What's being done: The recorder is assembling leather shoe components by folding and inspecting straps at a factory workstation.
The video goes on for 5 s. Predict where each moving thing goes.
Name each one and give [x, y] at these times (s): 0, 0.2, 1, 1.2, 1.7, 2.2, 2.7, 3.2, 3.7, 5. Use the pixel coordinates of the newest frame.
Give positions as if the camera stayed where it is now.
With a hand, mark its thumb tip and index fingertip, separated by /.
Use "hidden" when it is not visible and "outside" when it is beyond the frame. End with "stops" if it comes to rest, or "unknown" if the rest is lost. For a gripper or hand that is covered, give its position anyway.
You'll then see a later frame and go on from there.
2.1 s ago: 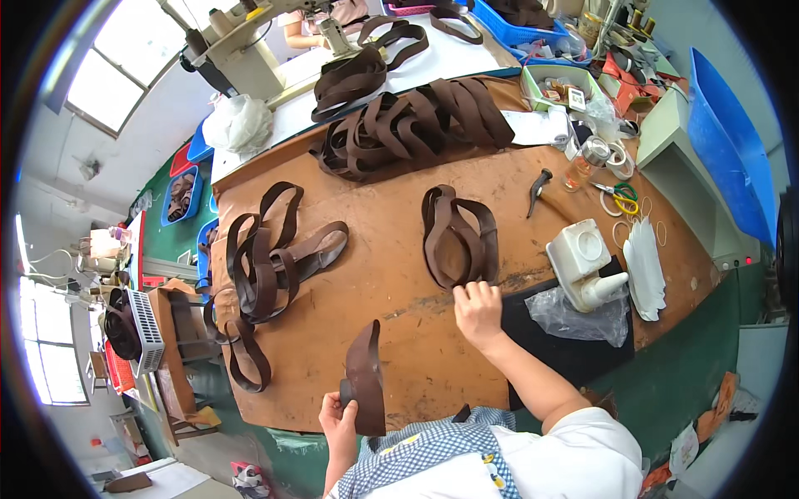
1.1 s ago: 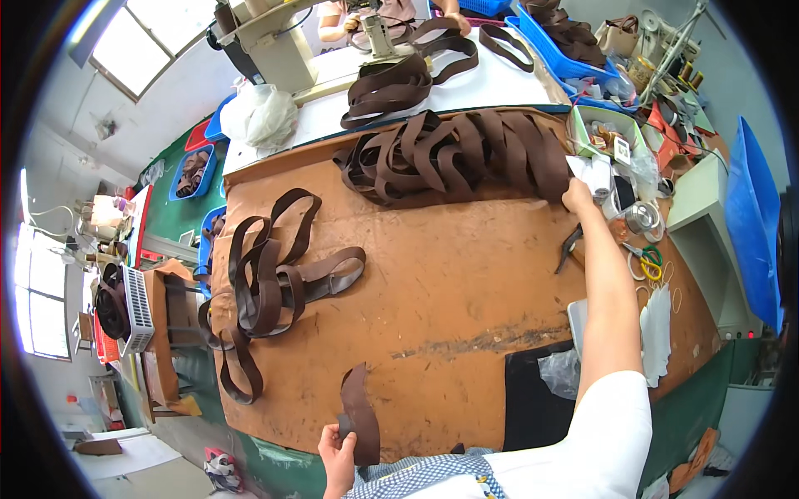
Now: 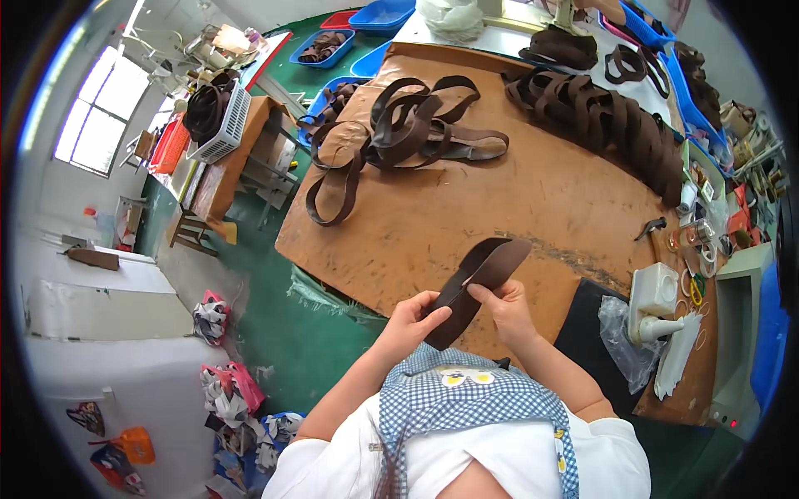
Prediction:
brown leather strap loop: [474, 284] [468, 286] [425, 276] [437, 296] [436, 335] [432, 334] [438, 333] [435, 324] [431, 307] [437, 325]
left hand: [448, 311]/[447, 303] [431, 314]/[436, 308] [379, 313]/[385, 307] [386, 322]/[385, 315] [411, 343]/[408, 338] [406, 344]/[394, 333] [410, 338]/[401, 327] [415, 341]/[407, 330] [402, 332]/[396, 319] [414, 321]/[412, 311]
right hand: [474, 287]/[469, 285] [458, 289]/[452, 288] [414, 283]/[418, 270] [406, 296]/[416, 278] [434, 339]/[428, 337] [412, 334]/[414, 338] [429, 326]/[432, 330] [420, 332]/[419, 334] [426, 323]/[426, 324] [421, 319]/[422, 317]

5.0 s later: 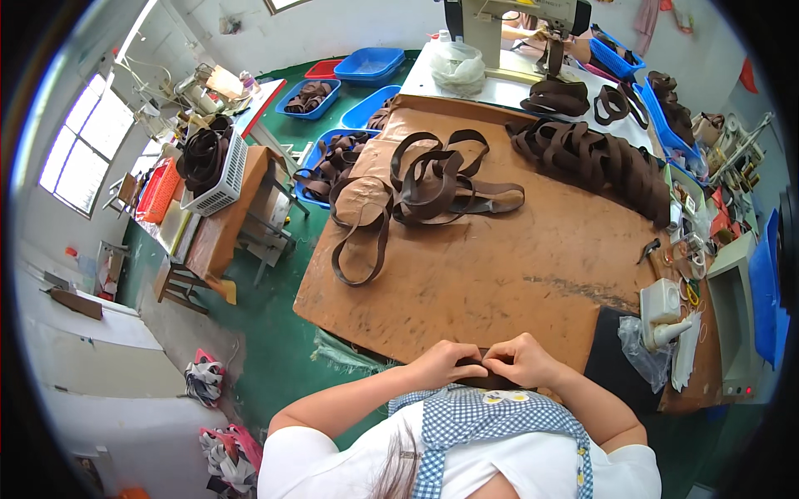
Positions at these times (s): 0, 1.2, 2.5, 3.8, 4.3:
brown leather strap loop: [484, 372] [526, 275] stops
brown leather strap loop: [360, 253] [474, 314] [479, 278] [503, 379] [511, 385]
left hand: [481, 371]/[475, 362] [464, 345]/[479, 332] [481, 316]/[484, 311] [508, 365]/[497, 350] [508, 377]/[502, 364]
right hand: [488, 367]/[485, 366] [480, 299]/[470, 306] [496, 280]/[486, 286] [512, 352]/[509, 356] [524, 365]/[520, 367]

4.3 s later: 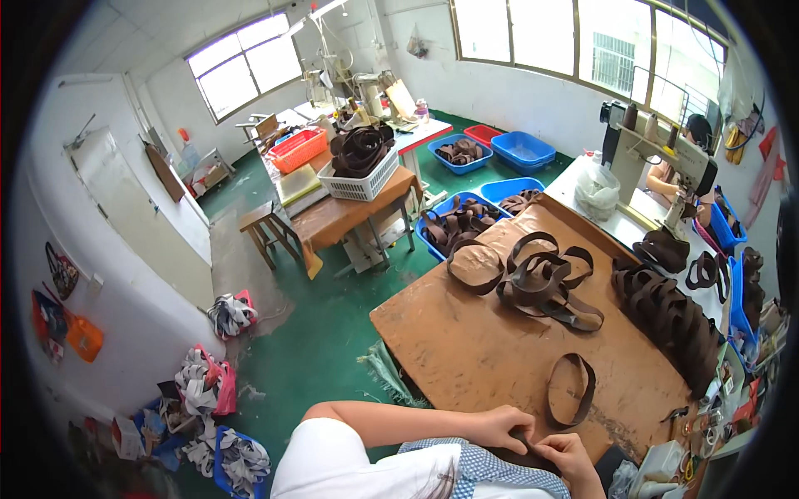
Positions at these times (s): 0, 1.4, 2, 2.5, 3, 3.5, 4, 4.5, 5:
brown leather strap loop: [524, 454] [519, 433] [519, 454] [524, 442] [552, 400] [583, 407] [585, 384] stops
brown leather strap loop: [476, 266] [476, 266] [476, 266] [476, 266] [476, 266] [471, 267] [508, 386] [520, 405] [543, 387]
left hand: [522, 451]/[523, 439] [500, 444]/[502, 431] [504, 444]/[506, 432] [508, 441]/[509, 426] [534, 401]/[538, 393] [472, 292]/[473, 284] [508, 386]/[512, 378] [488, 426]/[497, 424] [519, 398]/[513, 391]
right hand: [537, 450]/[532, 451] [517, 443]/[513, 441] [516, 439]/[512, 439] [519, 437]/[514, 437] [544, 421]/[552, 413] [546, 432]/[558, 416] [533, 390]/[549, 381] [523, 417]/[519, 407] [552, 389]/[545, 385]

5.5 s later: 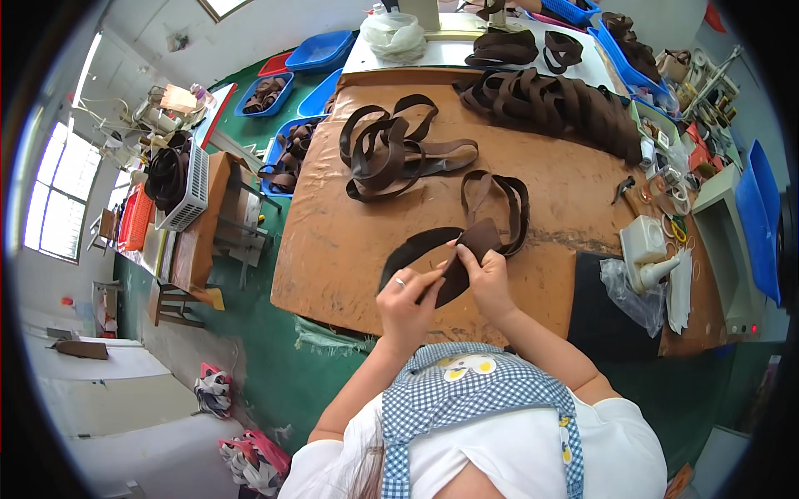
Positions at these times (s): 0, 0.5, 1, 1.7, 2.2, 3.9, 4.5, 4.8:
brown leather strap loop: [437, 262] [464, 304] [463, 331] [458, 332] [462, 342] [465, 331] [461, 250] [509, 234]
left hand: [438, 283]/[437, 275] [445, 322]/[451, 310] [467, 346]/[467, 340] [446, 337]/[436, 328] [443, 347]/[435, 334] [449, 344]/[438, 330] [436, 253]/[434, 244] [404, 173]/[385, 155]
right hand: [460, 251]/[449, 252] [463, 291]/[462, 277] [479, 334]/[476, 333] [450, 329]/[447, 332] [463, 333]/[460, 335] [459, 331]/[458, 332] [485, 295]/[485, 284] [497, 280]/[491, 271]

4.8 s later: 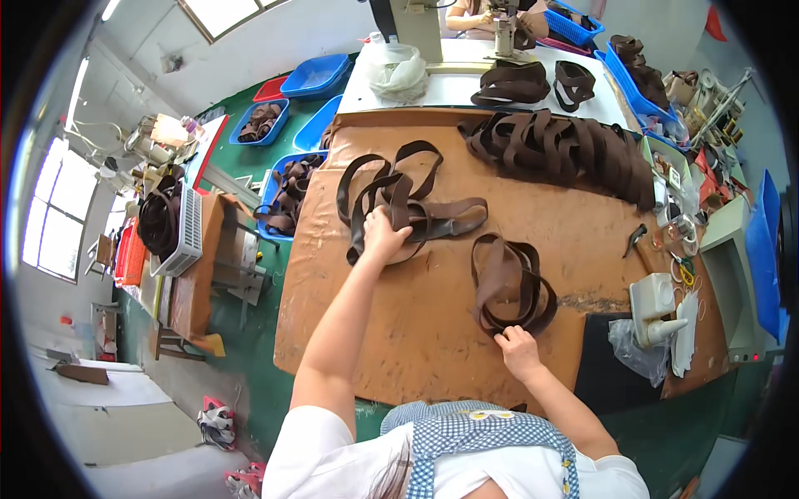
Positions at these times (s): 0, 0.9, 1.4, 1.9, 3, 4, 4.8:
brown leather strap loop: [518, 303] [523, 322] stops
brown leather strap loop: [395, 206] [457, 368] [388, 341] [239, 345] [473, 374] [445, 357] [485, 410]
brown leather strap loop: [385, 237] [400, 371] [423, 386] [396, 385] [400, 450] stops
left hand: [407, 234]/[386, 213] [441, 396]/[453, 384] [369, 349]/[382, 337] [250, 378]/[253, 356] [445, 391]/[450, 383] [448, 399]/[450, 392] [483, 436]/[479, 432]
right hand: [504, 347]/[498, 338] [458, 383]/[442, 371] [436, 370]/[432, 362] [417, 386]/[411, 366] [464, 373]/[459, 366] [458, 361]/[450, 360] [488, 429]/[483, 427]

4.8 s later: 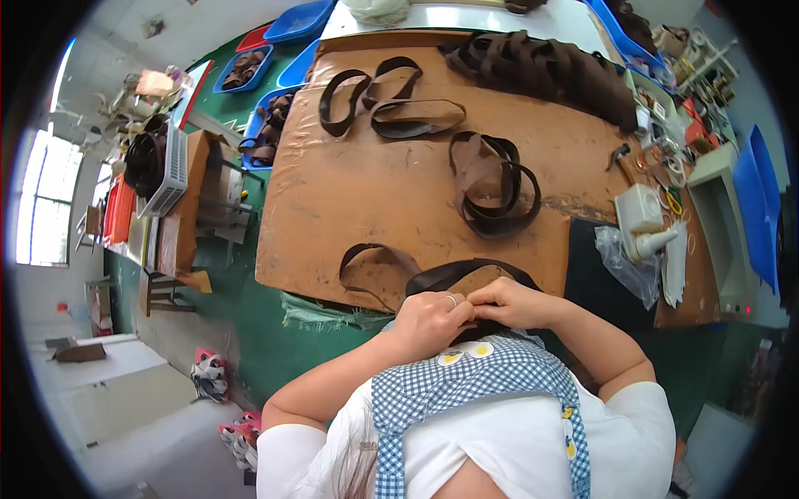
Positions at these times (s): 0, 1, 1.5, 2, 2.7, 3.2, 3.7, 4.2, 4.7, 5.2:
brown leather strap loop: [468, 293] [451, 319] [448, 313] [451, 309] [449, 311] [435, 307] [430, 203] [491, 183] stops
brown leather strap loop: [378, 276] [378, 276] [378, 276] [378, 276] [378, 276] [378, 276] [378, 276] [380, 276] [401, 257] [421, 275]
left hand: [468, 326]/[462, 317] [447, 329]/[437, 316] [435, 333]/[424, 318] [435, 327]/[428, 315] [427, 327]/[415, 315] [430, 324]/[416, 305] [394, 199]/[384, 183] [413, 274]/[403, 281] [408, 251]/[407, 242] [417, 299]/[435, 287]
right hand: [473, 315]/[467, 315] [451, 315]/[450, 318] [450, 318]/[448, 319] [448, 312]/[446, 312] [447, 309]/[445, 308] [441, 309]/[439, 309] [463, 269]/[465, 253] [480, 246]/[475, 236] [453, 259]/[452, 251] [426, 270]/[415, 268]

